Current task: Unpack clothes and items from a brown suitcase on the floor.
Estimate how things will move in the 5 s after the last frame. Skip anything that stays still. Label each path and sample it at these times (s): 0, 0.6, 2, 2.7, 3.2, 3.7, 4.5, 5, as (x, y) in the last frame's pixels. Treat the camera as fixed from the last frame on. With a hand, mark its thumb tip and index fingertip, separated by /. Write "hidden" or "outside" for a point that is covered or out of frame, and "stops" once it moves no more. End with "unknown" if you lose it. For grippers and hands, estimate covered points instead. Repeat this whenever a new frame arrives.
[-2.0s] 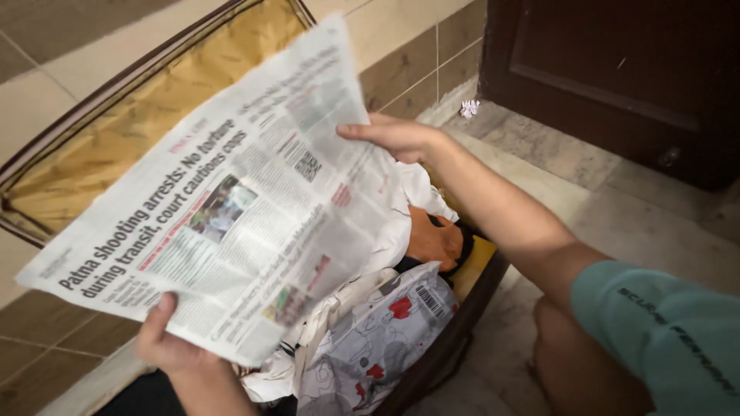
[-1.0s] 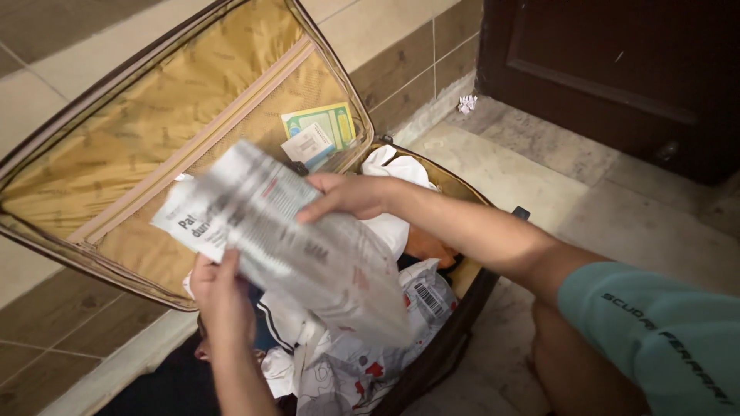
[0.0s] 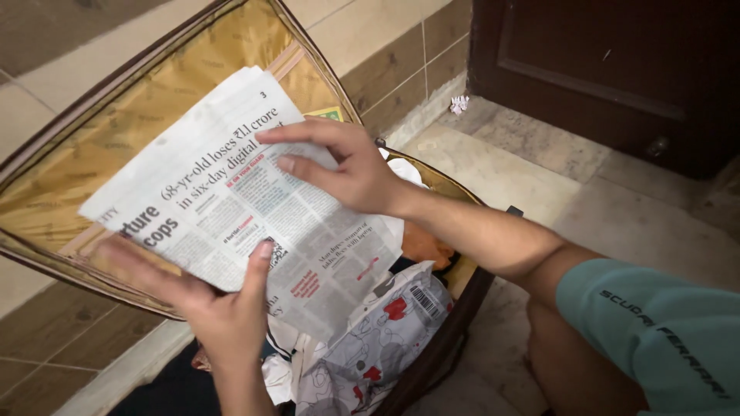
newspaper sheet: (254, 208) (256, 211) (256, 216) (253, 216) (248, 216) (246, 214) (261, 229) (257, 234)
left hand: (260, 246)/(105, 260) (246, 245)/(183, 218) (247, 242)/(188, 218) (246, 239)/(184, 216) (243, 237)/(183, 212) (246, 235)/(188, 208) (247, 242)/(192, 216) (244, 242)/(194, 219)
right hand: (290, 169)/(270, 141) (285, 207)/(258, 153) (287, 218)/(253, 182) (286, 218)/(254, 179) (286, 215)/(256, 178) (285, 207)/(255, 167) (287, 215)/(261, 177) (284, 213)/(262, 178)

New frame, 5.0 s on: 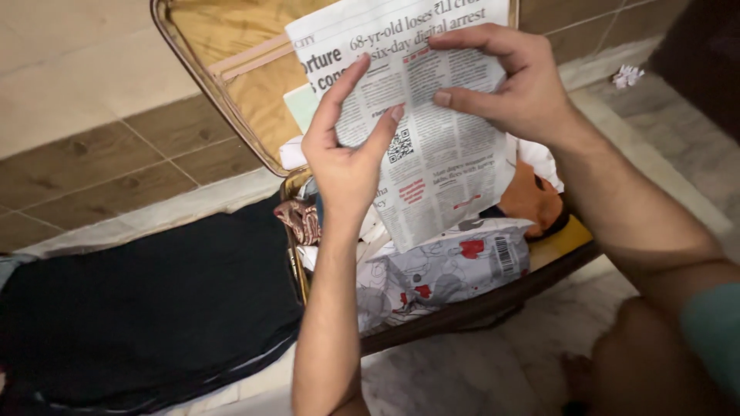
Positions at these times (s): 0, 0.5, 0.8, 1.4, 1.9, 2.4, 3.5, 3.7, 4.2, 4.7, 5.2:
newspaper sheet: (410, 110) (413, 107) (414, 105) (414, 93) (412, 92) (410, 91) (402, 77) stops
left hand: (397, 113)/(366, 67) (398, 114)/(364, 63) (397, 114)/(363, 62) (396, 107)/(353, 48) (400, 111)/(354, 56) (398, 112)/(353, 59) (354, 88)/(324, 61) (358, 92)/(346, 72) (370, 100)/(353, 79) (371, 98)/(352, 77) (350, 98)/(349, 78)
right hand: (442, 101)/(441, 51) (443, 103)/(437, 46) (442, 101)/(437, 45) (444, 100)/(438, 39) (445, 101)/(439, 42) (443, 103)/(437, 46) (444, 117)/(431, 64) (443, 118)/(430, 66) (441, 119)/(426, 69) stops

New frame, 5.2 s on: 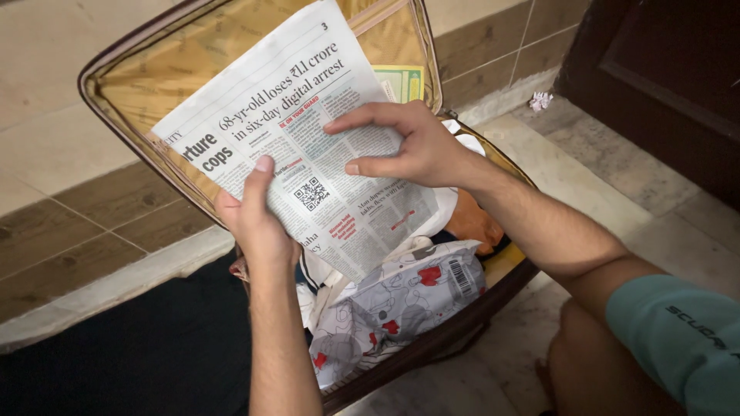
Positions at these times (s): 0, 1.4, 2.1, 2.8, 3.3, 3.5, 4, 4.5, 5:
newspaper sheet: (312, 141) (308, 140) (308, 141) (313, 140) (308, 137) (319, 106) (364, 73) (343, 91) (326, 118)
left hand: (267, 162)/(266, 143) (276, 162)/(264, 143) (277, 160)/(266, 142) (280, 157)/(267, 139) (282, 156)/(268, 137) (301, 163)/(285, 141) (340, 186)/(337, 162) (319, 173)/(333, 169) (265, 153)/(295, 156)
right hand: (354, 173)/(331, 133) (352, 172)/(329, 132) (349, 172)/(328, 130) (350, 167)/(329, 125) (349, 167)/(328, 126) (354, 135)/(345, 88) (389, 72)/(405, 21) (375, 106)/(370, 57) (365, 137)/(346, 90)

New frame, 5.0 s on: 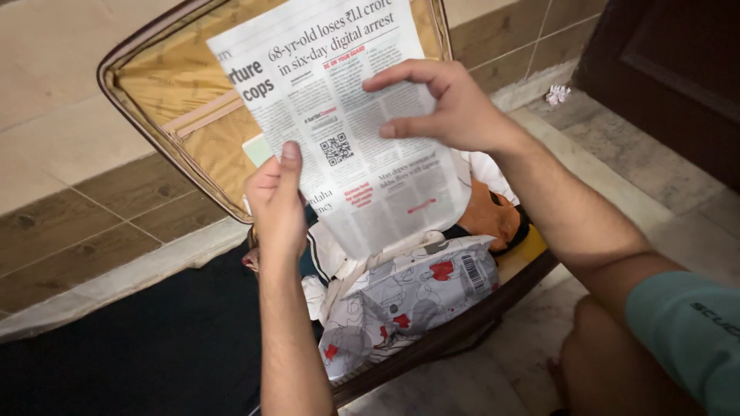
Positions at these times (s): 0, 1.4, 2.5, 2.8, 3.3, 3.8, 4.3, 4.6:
newspaper sheet: (349, 116) (379, 90) (348, 103) (378, 170) (383, 202) (346, 178) (354, 188) (315, 172)
left hand: (290, 148)/(318, 152) (361, 162)/(367, 151) (339, 166)/(343, 153) (373, 214)/(369, 199) (374, 256)/(356, 219) (355, 220)/(331, 193) (353, 197)/(317, 193) (317, 191)/(322, 184)
right hand: (386, 134)/(369, 89) (397, 90)/(393, 44) (388, 123)/(403, 51) (389, 167)/(377, 137) (396, 204)/(401, 174) (366, 187)/(370, 123) (363, 182)/(338, 155) (352, 215)/(329, 172)

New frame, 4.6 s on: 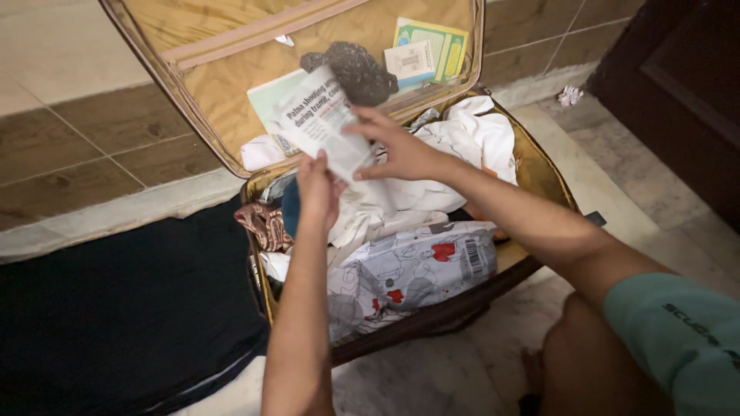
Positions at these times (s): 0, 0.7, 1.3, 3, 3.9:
newspaper sheet: (326, 129) (315, 112) (324, 103) hidden hidden
white patterned plastic bag with red handles: (409, 275) (409, 275) (409, 275) (399, 276) (365, 138)
left hand: (324, 151)/(330, 144) (321, 140)/(312, 131) (290, 144)/(289, 137) (254, 332)/(234, 323) (280, 140)/(294, 146)
right hand: (361, 179)/(343, 130) (369, 156)/(376, 83) (381, 116)/(386, 80) (398, 257)/(391, 243) (419, 85)/(423, 78)

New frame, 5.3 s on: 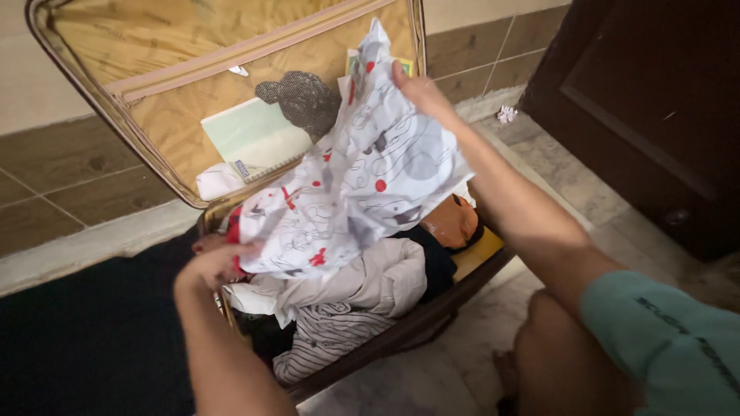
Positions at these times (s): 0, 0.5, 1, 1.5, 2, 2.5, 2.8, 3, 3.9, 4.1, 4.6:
white patterned plastic bag with red handles: (353, 185) (375, 122) (306, 86) outside (362, 88) (384, 118) (327, 120) (328, 108) (406, 59) (377, 85) (328, 150)
dark folded jeans with tag: hidden hidden (276, 279) (259, 271) (280, 262) (296, 291) stops
left hand: (258, 250)/(244, 253) (261, 228)/(282, 246) (269, 220)/(298, 245) (225, 213)/(268, 238) (166, 222)/(225, 244) (263, 176)/(271, 178) (222, 165)/(209, 153) (238, 148)/(222, 136) (318, 129)/(297, 124) (299, 111)/(293, 95) (203, 93)/(210, 73)
right hand: (394, 65)/(390, 100) outside/(369, 28) (436, 56)/(425, 82) (498, 93)/(483, 104) (473, 17)/(462, 24) (466, 48)/(460, 46) (473, 117)/(480, 108) (440, 105)/(452, 60) outside outside (439, 68)/(436, 36)

